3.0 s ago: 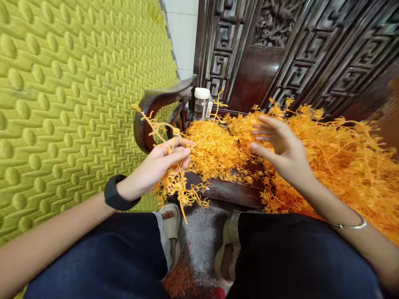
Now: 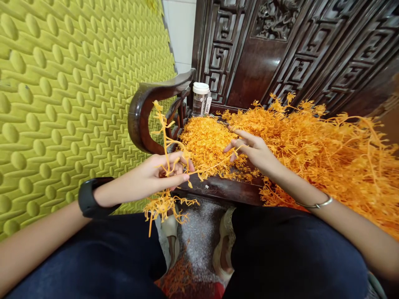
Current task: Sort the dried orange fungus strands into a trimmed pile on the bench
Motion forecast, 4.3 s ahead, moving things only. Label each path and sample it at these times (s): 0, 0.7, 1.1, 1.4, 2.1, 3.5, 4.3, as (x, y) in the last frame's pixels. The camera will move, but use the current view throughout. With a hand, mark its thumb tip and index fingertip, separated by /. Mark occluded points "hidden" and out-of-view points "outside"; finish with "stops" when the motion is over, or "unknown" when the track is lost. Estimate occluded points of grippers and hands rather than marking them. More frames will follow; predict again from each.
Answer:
branching orange strand: (170, 174) (171, 158) (188, 155) (190, 156) (188, 166) (191, 190) (188, 181)
left hand: (190, 177)/(193, 175) (190, 147)/(188, 144) (209, 153)/(204, 134) (214, 156)/(209, 143) (208, 168)/(204, 160) (213, 199)/(206, 192) (212, 200)/(208, 171)
right hand: (231, 141)/(225, 130) (243, 124)/(242, 109) (200, 184)/(210, 183) (201, 183)/(215, 186) (216, 188)/(231, 199) (227, 219)/(248, 233) (217, 194)/(232, 202)

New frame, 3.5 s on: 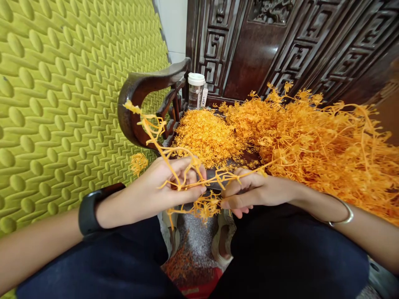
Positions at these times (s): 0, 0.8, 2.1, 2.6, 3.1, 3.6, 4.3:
branching orange strand: (186, 183) (183, 173) (154, 171) (168, 153) (176, 146) (177, 141) (174, 139)
left hand: (208, 190)/(201, 184) (207, 192)/(203, 164) (181, 180)/(183, 166) (197, 161)/(193, 152) (204, 148)/(203, 147) (203, 141)/(199, 138) (198, 137)/(198, 135)
right hand: (222, 209)/(242, 221) (212, 185)/(227, 193) (240, 173)/(245, 181) (231, 134)/(234, 112) (228, 131)/(225, 123) (225, 137)/(221, 125) (186, 161)/(202, 167)

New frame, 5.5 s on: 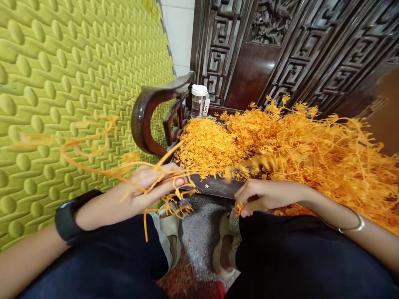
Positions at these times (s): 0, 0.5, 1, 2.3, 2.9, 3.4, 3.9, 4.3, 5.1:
branching orange strand: (153, 181) (167, 162) (172, 152) (191, 169) (197, 185) (203, 194) (204, 198) (204, 200) (187, 171)
left hand: (179, 183)/(185, 184) (195, 163)/(191, 165) (193, 152)/(192, 155) (215, 175)/(219, 169) (213, 205)/(222, 207) (214, 222)/(230, 227) (216, 224)/(233, 230) (216, 226)/(233, 235) (201, 183)/(182, 194)
right hand: (243, 217)/(245, 223) (226, 153)/(231, 127) (218, 162)/(209, 160) (210, 180)/(213, 176) (225, 210)/(233, 208) (233, 228)/(239, 225) (234, 231)/(243, 229) (236, 232)/(242, 227) (250, 203)/(254, 196)

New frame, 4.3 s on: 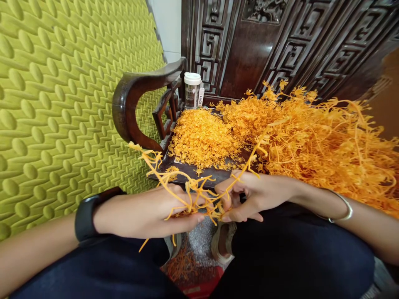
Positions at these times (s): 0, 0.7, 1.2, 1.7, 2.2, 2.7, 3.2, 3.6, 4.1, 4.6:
branching orange strand: (193, 193) (176, 164) (175, 149) (167, 144) (161, 135) (153, 133) (158, 151) (178, 186) (184, 194) (192, 202)
small orange tuft: hidden (238, 185) (219, 170) hidden hidden hidden hidden hidden hidden hidden
left hand: (205, 219)/(223, 227) (191, 176)/(171, 187) (192, 158)/(194, 157) (189, 151)/(193, 151) (181, 139)/(188, 127) (176, 138)/(180, 130) (189, 150)/(184, 153) (194, 177)/(190, 174) (186, 194)/(179, 196) (190, 207)/(190, 212)
right hand: (226, 223)/(233, 218) (242, 193)/(247, 187) (223, 177)/(223, 169) (215, 140)/(214, 121) (194, 160)/(193, 152) (199, 146)/(206, 140) (185, 169)/(190, 166) (195, 170)/(207, 168) (210, 195)/(219, 194) (216, 202)/(226, 201)

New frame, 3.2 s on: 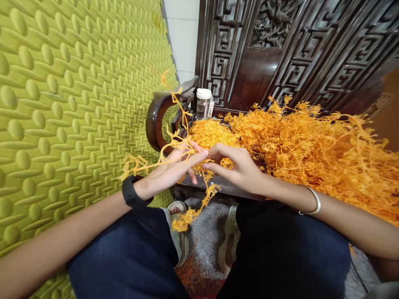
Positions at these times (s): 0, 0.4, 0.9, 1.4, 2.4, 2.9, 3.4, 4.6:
branching orange strand: (184, 154) (199, 183) (202, 191) (209, 198) (188, 179) (202, 163) (208, 159) (201, 158)
left hand: (209, 153)/(203, 156) (213, 175)/(207, 174) (205, 190)/(197, 193) (208, 201)/(207, 207) (184, 177)/(184, 175) (199, 156)/(196, 155) (209, 154)/(206, 153) (201, 147)/(195, 147)
right hand: (206, 168)/(209, 167) (213, 170)/(223, 169) (225, 192)/(232, 193) (230, 199)/(238, 200) (256, 155)/(260, 155) (237, 143)/(241, 142) (234, 144)/(232, 130) (211, 179)/(207, 180)

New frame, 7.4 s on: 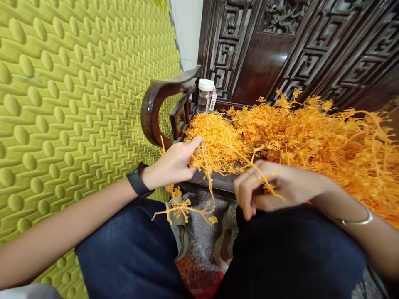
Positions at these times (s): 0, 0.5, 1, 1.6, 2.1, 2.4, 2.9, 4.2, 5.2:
branching orange strand: (203, 170) (207, 167) (197, 175) (196, 170) (192, 169) (185, 167) (198, 166) (201, 179) (187, 152)
left hand: (192, 166)/(204, 155) (201, 168)/(210, 159) (207, 169)/(214, 158) (210, 180)/(206, 169) (202, 167)/(193, 176) (196, 164)/(186, 173) (216, 159)/(212, 151) (215, 176)/(194, 184) (193, 148)/(197, 142)
right hand: (250, 206)/(249, 218) (225, 166)/(214, 158) (223, 168)/(209, 162) (230, 163)/(224, 161) (254, 145)/(258, 145) (267, 135)/(270, 133) (233, 162)/(232, 157) (231, 157)/(240, 160) (237, 137)/(238, 134)

